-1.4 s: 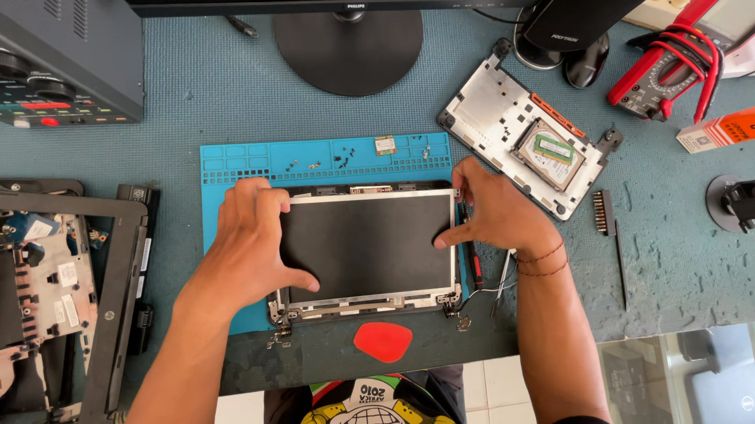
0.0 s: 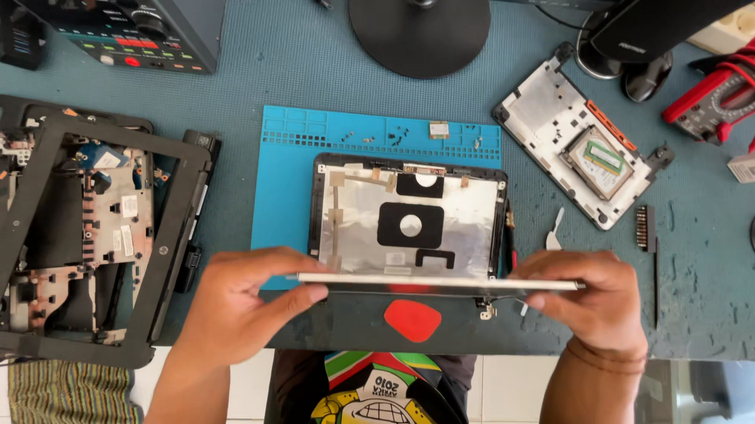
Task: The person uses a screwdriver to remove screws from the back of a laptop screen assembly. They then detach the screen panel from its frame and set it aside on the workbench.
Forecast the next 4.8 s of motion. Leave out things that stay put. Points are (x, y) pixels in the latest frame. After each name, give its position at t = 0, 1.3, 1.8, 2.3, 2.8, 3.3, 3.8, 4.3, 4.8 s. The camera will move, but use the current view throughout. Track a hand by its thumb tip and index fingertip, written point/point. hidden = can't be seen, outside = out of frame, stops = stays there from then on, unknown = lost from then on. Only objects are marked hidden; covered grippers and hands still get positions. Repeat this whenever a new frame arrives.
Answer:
silver-edged laptop LCD panel: (434, 286) (437, 309) (427, 359) (427, 359) (430, 349) (428, 344) (435, 257) (421, 231) (411, 228)
black foil-lined laptop lid with hinges and wires: (408, 226) (429, 255) (437, 283) (442, 288) (446, 287) (434, 263) (426, 224) (414, 227) (410, 228)
left hand: (321, 290)/(323, 273) (310, 230)/(316, 206) (311, 269)/(310, 248) (313, 277)/(313, 257) (313, 275)/(313, 259) (308, 249)/(310, 227) (319, 193)/(317, 165) (329, 197)/(320, 161) (317, 198)/(322, 175)
right hand: (530, 302)/(534, 280) (529, 323)/(540, 312) (547, 406)/(548, 380) (544, 404)/(549, 380) (547, 397)/(550, 368) (544, 363)/(550, 356) (535, 260)/(538, 247) (500, 202)/(500, 194) (494, 204)/(494, 181)

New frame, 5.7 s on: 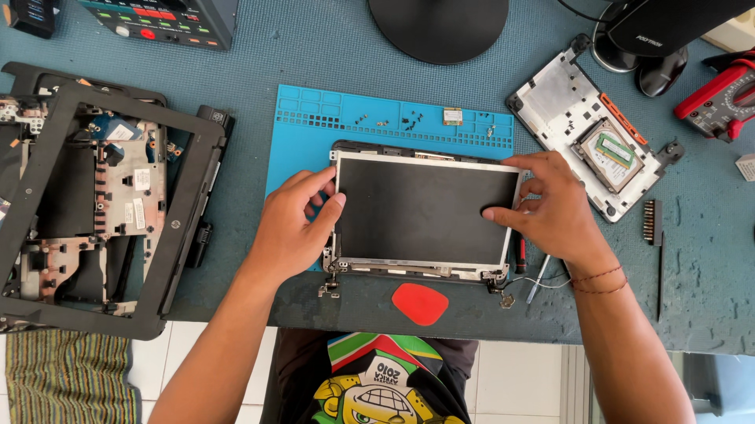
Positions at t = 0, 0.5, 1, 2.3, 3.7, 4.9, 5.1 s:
silver-edged laptop LCD panel: (426, 213) (424, 214) (429, 223) (435, 350) (432, 357) (434, 337) (438, 333)
black foil-lined laptop lid with hinges and wires: (420, 213) (421, 213) (424, 212) (442, 232) (437, 229) (418, 222) (419, 221)
left hand: (339, 199)/(337, 172) (320, 190)/(335, 170) (335, 195)/(324, 190) (338, 219)/(321, 233) (344, 205)/(324, 212) (335, 192)/(321, 195) (336, 194)/(324, 195)
right hand: (491, 213)/(508, 160) (515, 189)/(514, 167) (515, 202)/(519, 177) (555, 401)/(569, 391) (540, 410)/(493, 376) (551, 381)/(542, 360) (589, 345)/(541, 329)

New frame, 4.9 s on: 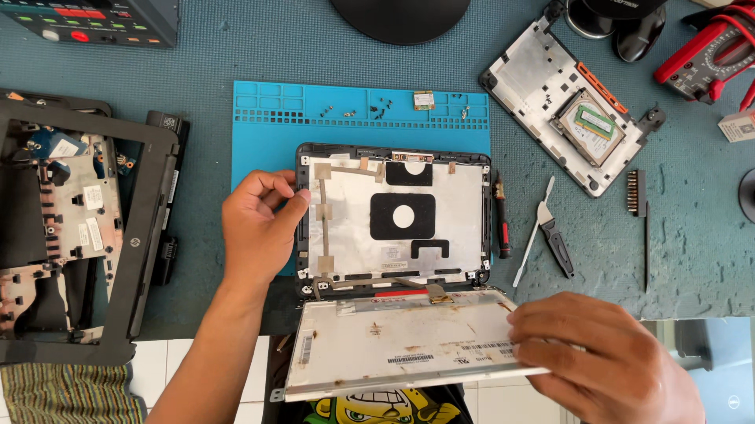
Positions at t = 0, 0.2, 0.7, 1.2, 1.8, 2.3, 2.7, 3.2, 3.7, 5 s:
silver-edged laptop LCD panel: (413, 342) (421, 333) (413, 260) (406, 227) (406, 215) (404, 217) stops
left hand: (304, 193)/(288, 199) (304, 195)/(291, 198) (302, 192)/(294, 196) (283, 241)/(288, 207) (309, 291)/(312, 216) (301, 283)/(288, 231) (302, 301)/(304, 249) (300, 291)/(305, 275) (304, 292)/(301, 258) (423, 263)/(423, 272)
right hand: (534, 381)/(525, 357) (574, 333)/(525, 322) (514, 259)/(517, 251) (512, 212)/(508, 212) (501, 193)/(494, 193) (487, 201)/(503, 209) (483, 204)/(485, 206) (476, 212)/(476, 186) (475, 218)/(479, 179) (478, 206)/(480, 169)

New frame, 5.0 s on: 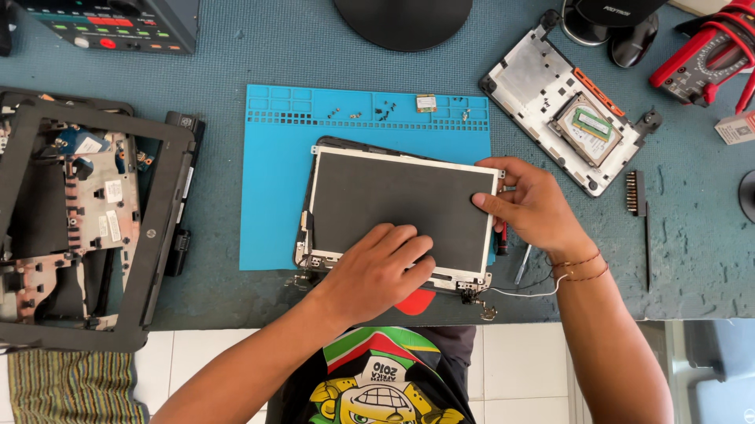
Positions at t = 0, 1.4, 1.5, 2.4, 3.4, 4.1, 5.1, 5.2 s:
silver-edged laptop LCD panel: (401, 216) (398, 210) (398, 210) (395, 211) (383, 222) (408, 234) (417, 230) (421, 228)
black foil-lined laptop lid with hinges and wires: (399, 216) (402, 214) (402, 215) (397, 215) (383, 222) (409, 234) (419, 230) (423, 228)
left hand: (422, 254)/(423, 263) (411, 167)/(413, 158) (411, 168)/(414, 158) (417, 186)/(406, 163) (434, 237)/(427, 198) (445, 276)/(444, 239) (464, 245)/(468, 233) (458, 239)/(461, 224)
right hand: (477, 201)/(478, 167) (490, 217)/(487, 194) (490, 224)/(486, 200) (513, 169)/(516, 153) (460, 217)/(458, 210) (474, 269)/(473, 259) (480, 266)/(476, 250) (484, 265)/(479, 249)

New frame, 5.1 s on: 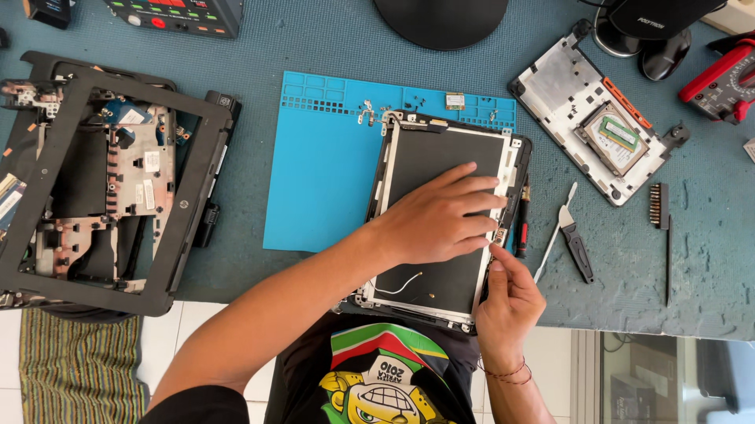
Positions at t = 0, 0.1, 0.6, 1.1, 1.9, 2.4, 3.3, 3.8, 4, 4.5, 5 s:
silver-edged laptop LCD panel: (439, 224) (442, 223) (442, 222) (415, 226) (408, 221) stops
black foil-lined laptop lid with hinges and wires: (441, 224) (444, 223) (444, 222) (416, 227) (409, 221) stops
left hand: (487, 239)/(492, 228) (481, 232)/(486, 219) (361, 240)/(365, 223) (336, 266)/(340, 257) (329, 231)/(333, 227) (322, 213)/(327, 213) (335, 180)/(326, 159) (361, 213)/(358, 199) (335, 202)/(333, 190) (351, 360)/(363, 319) (378, 324)/(374, 319)
right hand: (500, 263)/(496, 248) (504, 263)/(499, 247) (506, 259)/(498, 244) (490, 248)/(477, 236) (484, 226)/(471, 212) (464, 222)/(464, 205) (335, 192)/(333, 180) (362, 214)/(358, 206) (361, 206)/(356, 197) (353, 194)/(344, 190) (365, 185)/(359, 179)

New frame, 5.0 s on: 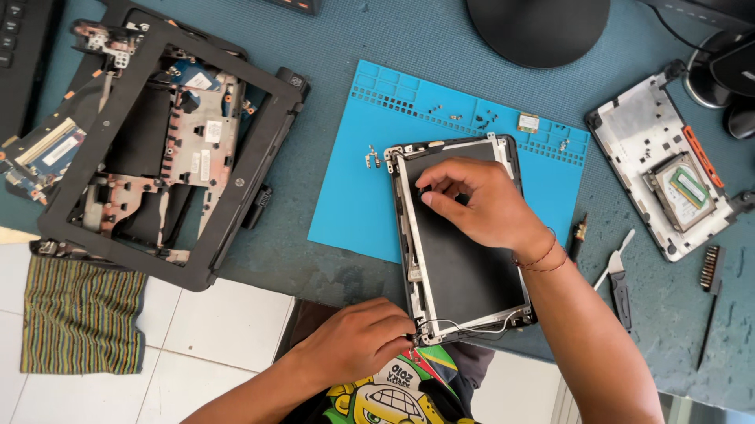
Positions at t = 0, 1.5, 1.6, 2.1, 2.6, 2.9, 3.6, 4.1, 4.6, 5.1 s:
left hand: (412, 339)/(409, 333) (381, 253)/(377, 228) (375, 250)/(373, 227) (366, 242)/(364, 216) (367, 232)/(369, 215) (365, 210)/(376, 192) (383, 175)/(384, 173) (384, 174)/(379, 172) (378, 168)/(377, 175) (382, 171)/(375, 159)
right hand: (425, 196)/(420, 188) (393, 249)/(380, 241) (389, 249)/(377, 240) (376, 237)/(371, 227) (373, 223)/(368, 221) (389, 182)/(380, 159) (410, 153)/(387, 148) (409, 164)/(392, 148) (402, 172)/(393, 147) (403, 163)/(393, 149)

